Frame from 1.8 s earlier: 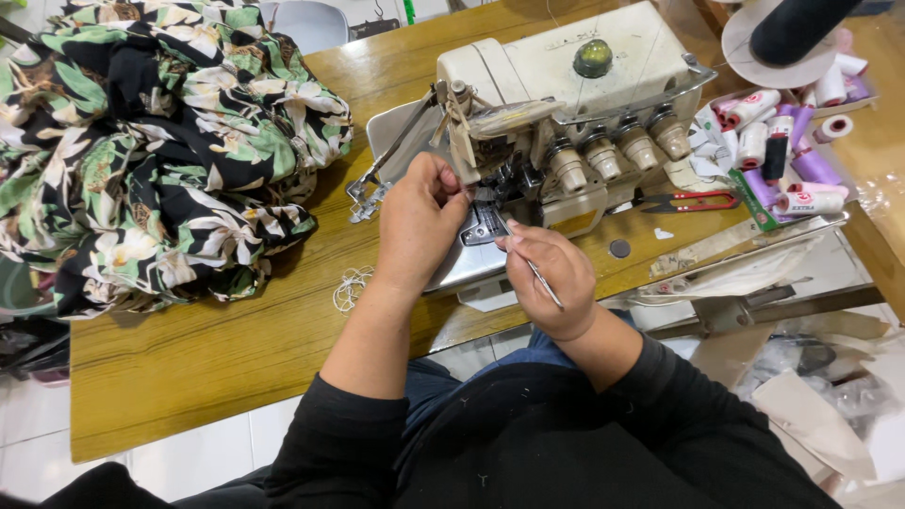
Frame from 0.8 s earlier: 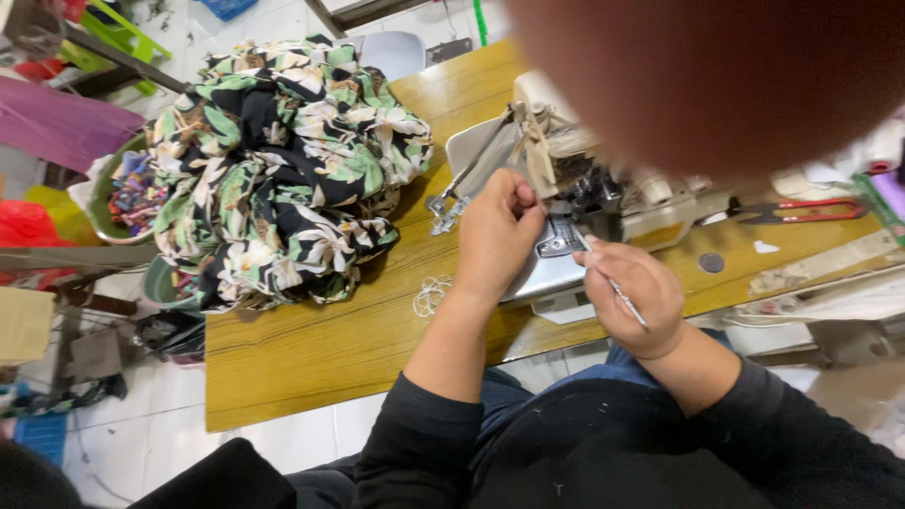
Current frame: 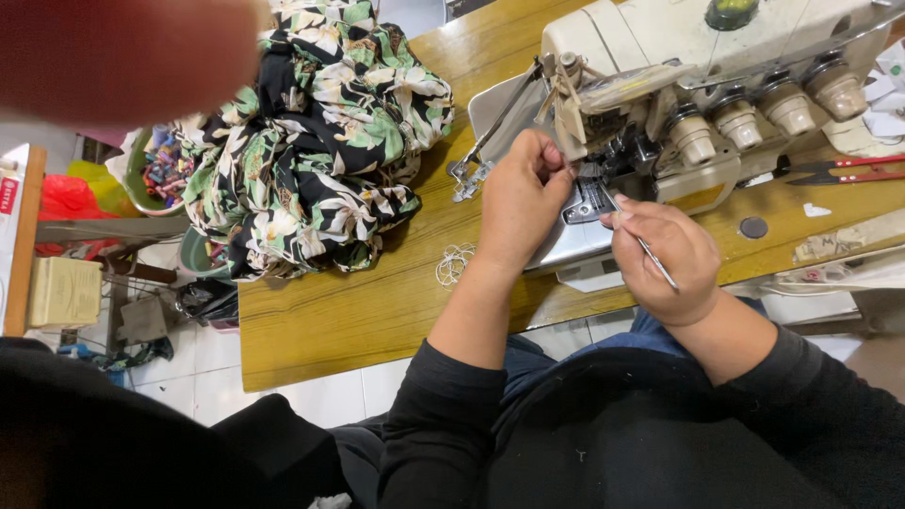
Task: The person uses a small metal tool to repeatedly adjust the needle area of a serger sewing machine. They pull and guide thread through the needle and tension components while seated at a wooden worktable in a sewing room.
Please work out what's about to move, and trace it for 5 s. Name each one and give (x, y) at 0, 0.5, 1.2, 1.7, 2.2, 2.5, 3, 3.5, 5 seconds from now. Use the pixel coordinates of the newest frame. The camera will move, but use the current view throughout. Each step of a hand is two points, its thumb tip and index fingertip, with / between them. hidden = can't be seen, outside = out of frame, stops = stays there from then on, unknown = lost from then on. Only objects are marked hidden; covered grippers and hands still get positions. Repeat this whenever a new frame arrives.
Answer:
metal tweezers: (642, 245) (646, 249) (674, 274) (643, 267) (622, 261) (657, 265) (691, 249) (649, 242) (664, 257)
thin black sewing thread: (573, 167) (573, 168) (570, 208) (558, 203) (555, 201) (552, 192) (575, 184) (568, 203) (580, 181)
left hand: (574, 177)/(556, 166) (567, 177)/(550, 168) (538, 213)/(557, 201) (543, 195)/(549, 206) (546, 189)/(554, 203) (542, 184)/(553, 187) (549, 187)/(560, 176) (557, 201)/(563, 210) (560, 178)/(559, 167)
right hand: (617, 222)/(618, 226) (619, 225)/(622, 228) (627, 259)/(637, 258) (607, 268)/(621, 262) (597, 262)/(604, 260) (629, 255)/(636, 255) (655, 243)/(668, 242) (611, 240)/(627, 235) (636, 245)/(646, 250)

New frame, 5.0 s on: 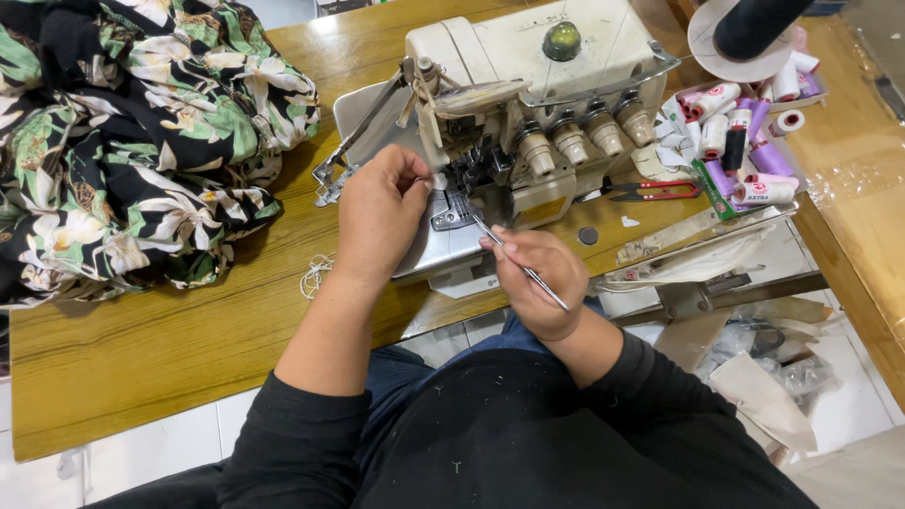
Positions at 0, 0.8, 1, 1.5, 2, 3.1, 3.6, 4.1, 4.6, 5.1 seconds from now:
metal tweezers: (520, 262) (512, 250) (511, 250) (502, 255) (499, 254) (499, 257) (498, 256) (496, 251) stops
left hand: (427, 184)/(425, 173) (409, 166)/(403, 164) (437, 183)/(423, 173) (440, 188)/(419, 178) (440, 189)/(420, 179) (440, 188)/(420, 179) (440, 188)/(420, 179) (440, 187)/(420, 179) (440, 186)/(420, 178) (449, 179)/(438, 189)
right hand: (496, 251)/(505, 255) (487, 241)/(490, 240) (486, 238)/(489, 237) (483, 237)/(481, 233) (479, 236)/(475, 231) (479, 240)/(475, 232) (479, 237)/(475, 231) (478, 234)/(472, 228) stops

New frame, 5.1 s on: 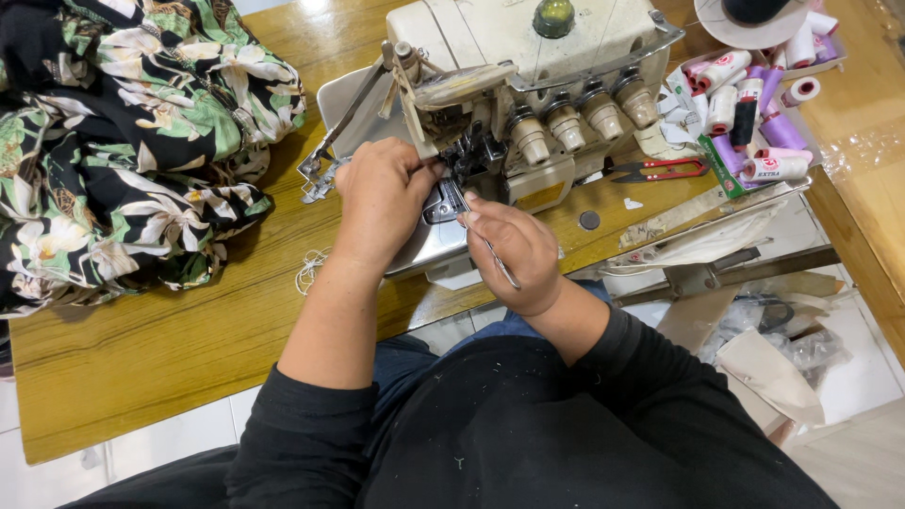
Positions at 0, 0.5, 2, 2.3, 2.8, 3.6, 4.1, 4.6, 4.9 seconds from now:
metal tweezers: (488, 243) (490, 241) (503, 244) (531, 264) (513, 231) (495, 247) (507, 215) (536, 257) (529, 244)
thin black sewing thread: (443, 170) (446, 167) (423, 177) (389, 192) (379, 199) stops
left hand: (441, 170)/(429, 181) (440, 171)/(431, 177) (410, 182)/(405, 187) (349, 215)/(348, 217) (326, 237)/(321, 245) (318, 246)/(315, 252) (309, 239)/(307, 246) (303, 228)/(290, 216) (279, 280)/(305, 260)
right hand: (469, 225)/(463, 221) (471, 226)/(471, 221) (481, 236)/(491, 231) (506, 255)/(519, 254) (486, 217)/(500, 219) (461, 238)/(467, 232) (476, 210)/(485, 209) (508, 264)/(520, 253) (497, 250)/(511, 235)

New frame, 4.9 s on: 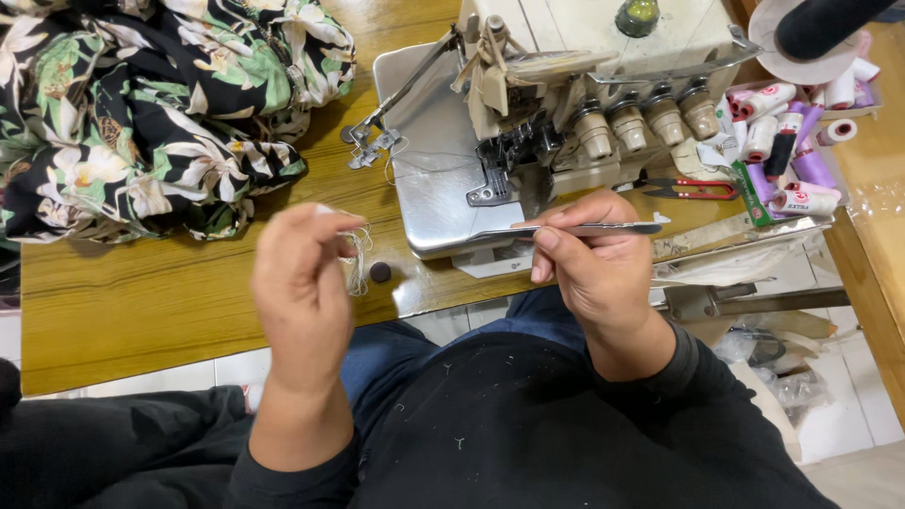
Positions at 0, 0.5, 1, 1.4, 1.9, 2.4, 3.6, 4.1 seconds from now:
metal tweezers: (573, 230) (582, 250) (535, 256) (526, 247) (531, 242) (531, 241) (550, 220) (544, 224)
thin black sewing thread: (428, 167) (471, 236) (442, 214) (437, 209) (444, 205) (444, 204) (480, 154) (487, 157)
left hand: (322, 231)/(352, 214) (469, 249)/(473, 240) (413, 205)/(443, 208) (413, 198)/(445, 203) (429, 201)/(442, 197) (426, 197)/(439, 197) (474, 153)/(459, 138) (483, 160)/(462, 141)
right hand: (539, 233)/(556, 219) (559, 252)/(576, 240) (495, 260)/(511, 257) (486, 246)/(499, 251) (493, 240)/(509, 241) (491, 236)/(505, 240) (528, 206)/(533, 207) (524, 205)/(523, 205)

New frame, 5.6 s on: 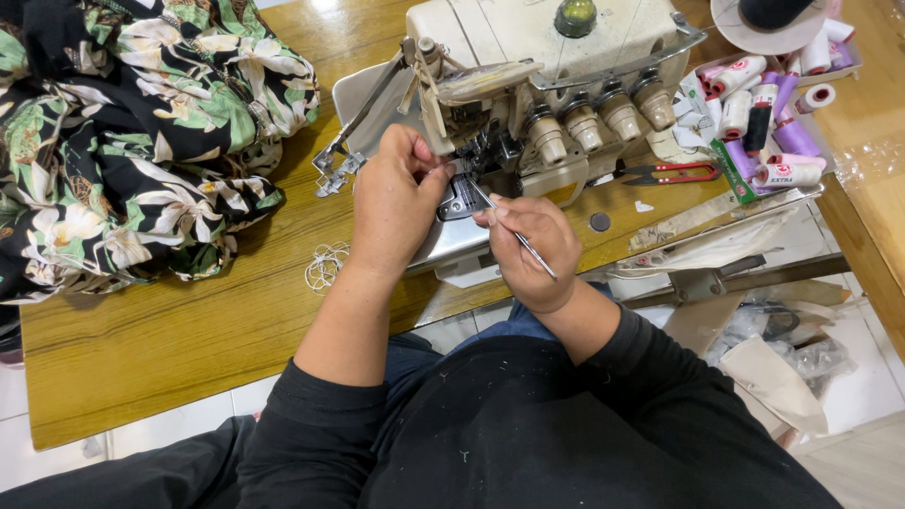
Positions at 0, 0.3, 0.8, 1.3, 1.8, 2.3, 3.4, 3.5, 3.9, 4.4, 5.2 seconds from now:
metal tweezers: (513, 232) (513, 232) (512, 228) (510, 225) (513, 232) (571, 267) (644, 297) (690, 272) (852, 241) (818, 239) hidden
thin black sewing thread: (454, 167) (455, 167) (455, 166) (458, 165) (455, 165) (401, 199) (422, 212) stops
left hand: (447, 172)/(424, 160) (448, 172)/(424, 159) (447, 173)/(424, 164) (451, 174)/(446, 178) (454, 170)/(447, 175) (352, 212)/(357, 220) (501, 269)/(512, 236) (597, 286)/(614, 259) (709, 155)/(720, 135) (644, 275)/(667, 236) (322, 211)/(310, 191)
right hand: (492, 221)/(495, 217) (491, 218)/(492, 216) (490, 216)/(493, 214) (491, 214)/(492, 211) (494, 220)/(500, 217) (544, 258)/(559, 259) (620, 275)/(621, 266) (656, 246)/(660, 241) (836, 223)/(841, 225) (796, 229)/(810, 227) (620, 245)/(630, 226)

